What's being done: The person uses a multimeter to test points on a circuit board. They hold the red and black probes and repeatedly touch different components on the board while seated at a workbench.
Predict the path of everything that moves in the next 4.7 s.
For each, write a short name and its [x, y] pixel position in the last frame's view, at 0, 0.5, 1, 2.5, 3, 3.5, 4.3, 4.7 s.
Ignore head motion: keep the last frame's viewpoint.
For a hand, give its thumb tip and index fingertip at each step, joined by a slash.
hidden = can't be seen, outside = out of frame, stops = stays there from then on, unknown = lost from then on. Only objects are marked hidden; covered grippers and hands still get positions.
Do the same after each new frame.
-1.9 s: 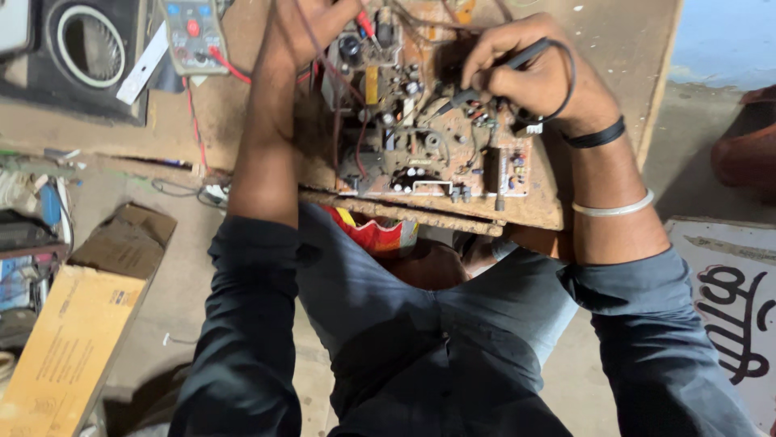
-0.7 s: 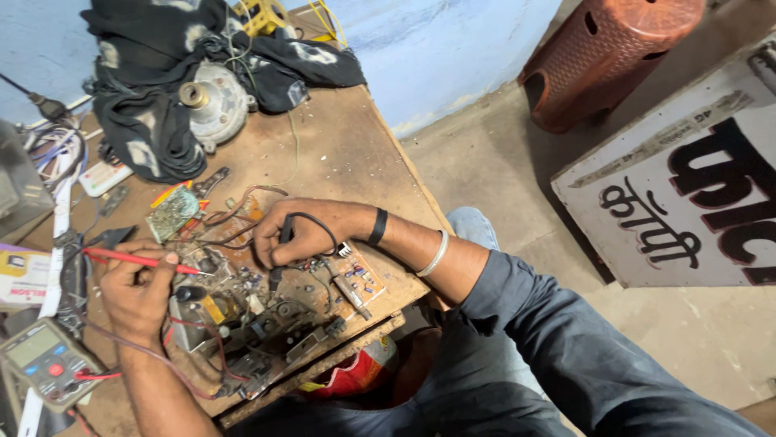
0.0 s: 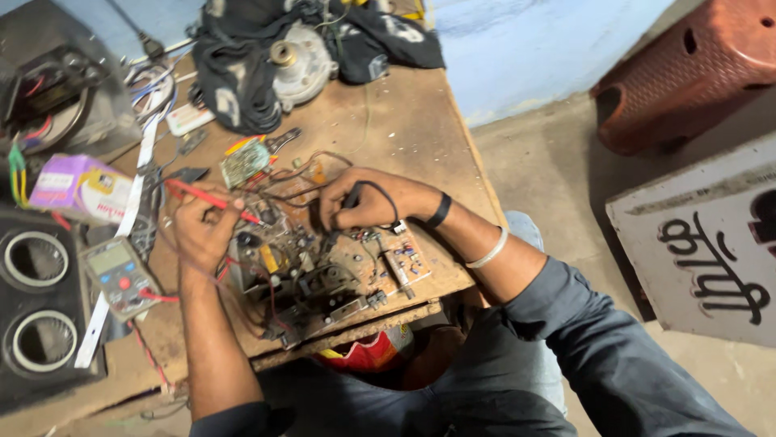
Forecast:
black multimeter probe: [344, 209] [336, 218] [343, 208] [341, 164] stops
right hand: [333, 224]/[329, 228] [332, 225]/[323, 229] [337, 217]/[324, 222] [327, 163]/[327, 159] [327, 166]/[325, 159] [325, 168]/[324, 161] stops

